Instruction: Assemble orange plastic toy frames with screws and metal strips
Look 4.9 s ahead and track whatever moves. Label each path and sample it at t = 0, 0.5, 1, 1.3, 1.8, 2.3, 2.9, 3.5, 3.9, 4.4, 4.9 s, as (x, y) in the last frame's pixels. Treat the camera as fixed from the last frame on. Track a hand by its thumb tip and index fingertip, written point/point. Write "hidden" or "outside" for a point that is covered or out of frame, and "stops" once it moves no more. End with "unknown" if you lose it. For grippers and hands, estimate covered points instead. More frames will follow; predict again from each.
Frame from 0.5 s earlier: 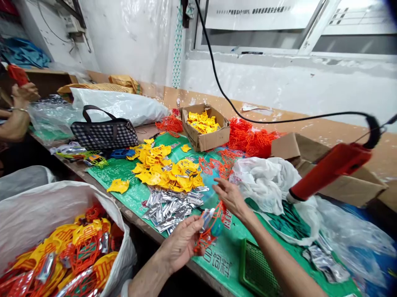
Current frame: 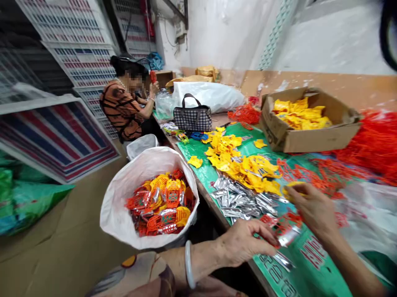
orange toy frame with silver strips: (280, 231) (301, 292) (281, 288) (284, 291) (304, 282) (320, 282) (337, 283) (332, 282) outside outside outside
yellow plastic toy hood: (289, 190) (319, 253) (317, 260) (320, 262) (309, 275) outside outside outside (341, 296) (322, 293) outside
left hand: (282, 258)/(276, 247) (293, 247)/(284, 234) (299, 282)/(293, 242) (299, 289)/(305, 265) outside (317, 296)/(359, 289) outside outside outside outside outside
right hand: (282, 183)/(286, 189) (329, 276)/(344, 244) (310, 271)/(332, 253) (310, 269)/(340, 259) outside/(310, 255) outside/(381, 290) outside outside outside/(331, 262) outside/(311, 263) unknown

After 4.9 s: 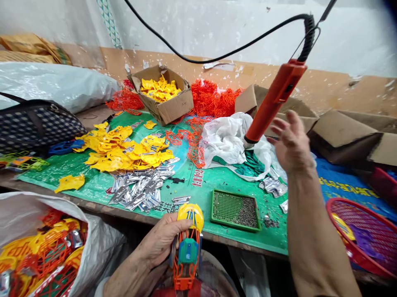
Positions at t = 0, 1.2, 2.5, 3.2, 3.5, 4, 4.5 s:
red electric screwdriver: (274, 101) (264, 169) (274, 170) (266, 173) (264, 173) (282, 169) (260, 177)
orange toy frame with silver strips: (187, 254) (201, 260) (201, 259) (201, 267) (202, 267) (203, 267) (199, 267)
yellow plastic toy hood: (190, 217) (200, 225) (197, 220) (199, 227) stops
left hand: (198, 222)/(197, 230) (206, 227)/(209, 235) (200, 224)/(206, 225) (204, 231)/(208, 236) (204, 230)/(207, 233) (206, 230)/(208, 234) (205, 231)/(207, 231)
right hand: (278, 128)/(283, 114) (226, 187)/(230, 186) (230, 189)/(235, 186) (227, 189)/(232, 187) (224, 190)/(230, 190) (234, 190)/(241, 184) (208, 203)/(218, 193)

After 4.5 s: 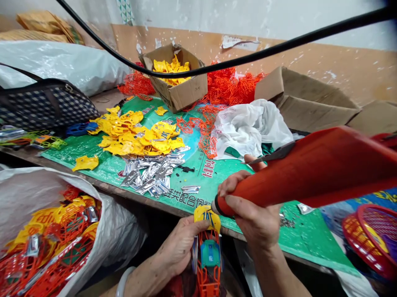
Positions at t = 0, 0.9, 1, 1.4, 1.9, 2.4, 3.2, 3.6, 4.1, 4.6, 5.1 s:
red electric screwdriver: (301, 172) (298, 178) (299, 179) (299, 179) (302, 179) (294, 178) (310, 164) (299, 168) (291, 170) (331, 180) (322, 212)
orange toy frame with silver strips: (208, 257) (209, 258) (209, 258) (209, 258) (209, 258) (209, 257) (205, 262) (208, 263) (209, 264) stops
left hand: (216, 222)/(217, 222) (215, 222)/(217, 224) (215, 224)/(218, 224) (214, 221)/(218, 223) (215, 222)/(217, 225) (217, 222)/(216, 225) (207, 227)/(211, 232) (212, 226)/(213, 236) (212, 228)/(214, 238) (212, 227)/(214, 234) (212, 228)/(213, 234)
right hand: (225, 195)/(237, 185) (220, 200)/(227, 194) (220, 200)/(226, 195) (221, 200)/(230, 190) (223, 200)/(228, 193) (224, 198)/(231, 193) (246, 182)/(252, 180) (241, 185)/(247, 183) (237, 186)/(243, 184) (252, 203)/(265, 182) (236, 223)/(247, 210)

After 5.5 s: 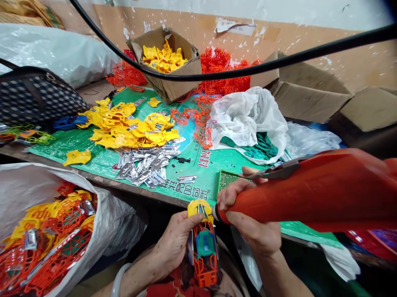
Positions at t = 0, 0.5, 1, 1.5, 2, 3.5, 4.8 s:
red electric screwdriver: (310, 193) (316, 195) (308, 156) (290, 157) (284, 155) (296, 183) hidden
orange toy frame with silver strips: (205, 247) (204, 246) (210, 246) (210, 244) (212, 243) (210, 244) (194, 224)
yellow plastic toy hood: (200, 211) (200, 210) (207, 210) (207, 210) (209, 208) (204, 208) (193, 199)
left hand: (207, 215)/(208, 220) (206, 213)/(209, 218) (211, 215)/(217, 220) (211, 217)/(213, 221) (210, 213)/(210, 221) (208, 218)/(208, 227) (193, 208)/(193, 221)
right hand: (225, 210)/(234, 188) (226, 209)/(239, 187) (241, 174)/(251, 170) (234, 175)/(242, 172) (232, 174)/(238, 172) (220, 206)/(239, 166) unknown

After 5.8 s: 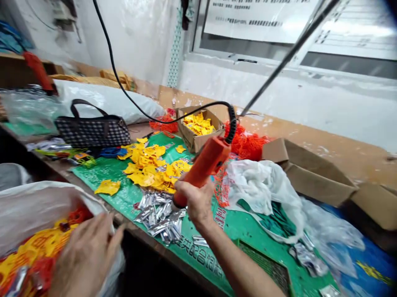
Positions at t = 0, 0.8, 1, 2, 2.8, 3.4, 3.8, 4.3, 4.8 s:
red electric screwdriver: (202, 169) (323, 170) stops
orange lattice toy frame: hidden (220, 189) (222, 197) (217, 238) (209, 240) (221, 244) (217, 232) (217, 234) (221, 236)
teal plastic toy roof: hidden hidden (269, 220) (235, 239) (234, 240) (241, 232) (228, 238) (225, 238) (227, 241)
left hand: (121, 229)/(118, 220) (224, 202)/(225, 202) (229, 201)/(230, 202) (216, 223)/(223, 227) (204, 215)/(217, 228) (221, 234)/(219, 219) (219, 226)/(218, 217) (220, 228)/(223, 222) (225, 232)/(224, 227)
right hand: (179, 182)/(183, 180) (274, 209)/(280, 203) (271, 218)/(273, 213) (233, 235)/(228, 231) (222, 257)/(228, 230) (230, 242)/(237, 220) (220, 247)/(231, 218) (220, 246)/(225, 216) (223, 248)/(230, 221)

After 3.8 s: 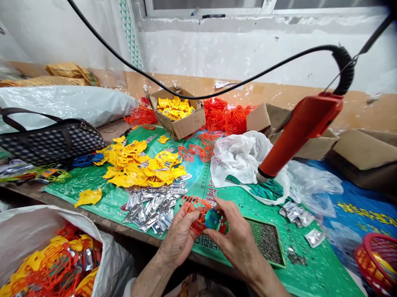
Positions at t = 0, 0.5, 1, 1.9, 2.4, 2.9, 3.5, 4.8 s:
orange lattice toy frame: (202, 216) (201, 218) (205, 218) (202, 223) (203, 224) (204, 226) stops
teal plastic toy roof: (213, 219) (209, 220) (212, 222) (207, 226) (209, 227) (208, 227) (209, 226) (208, 230)
left hand: (202, 210)/(202, 201) (203, 211)/(207, 205) (207, 215)/(208, 209) (202, 219)/(201, 210) (205, 223)/(203, 216) (202, 220)/(200, 213) (204, 221)/(201, 214) (211, 229)/(206, 216)
right hand: (208, 227)/(212, 199) (208, 227)/(205, 200) (211, 228)/(212, 202) (204, 234)/(210, 214) (203, 239)/(206, 219) (203, 238)/(211, 215) (210, 238)/(217, 220) (229, 239)/(233, 218)

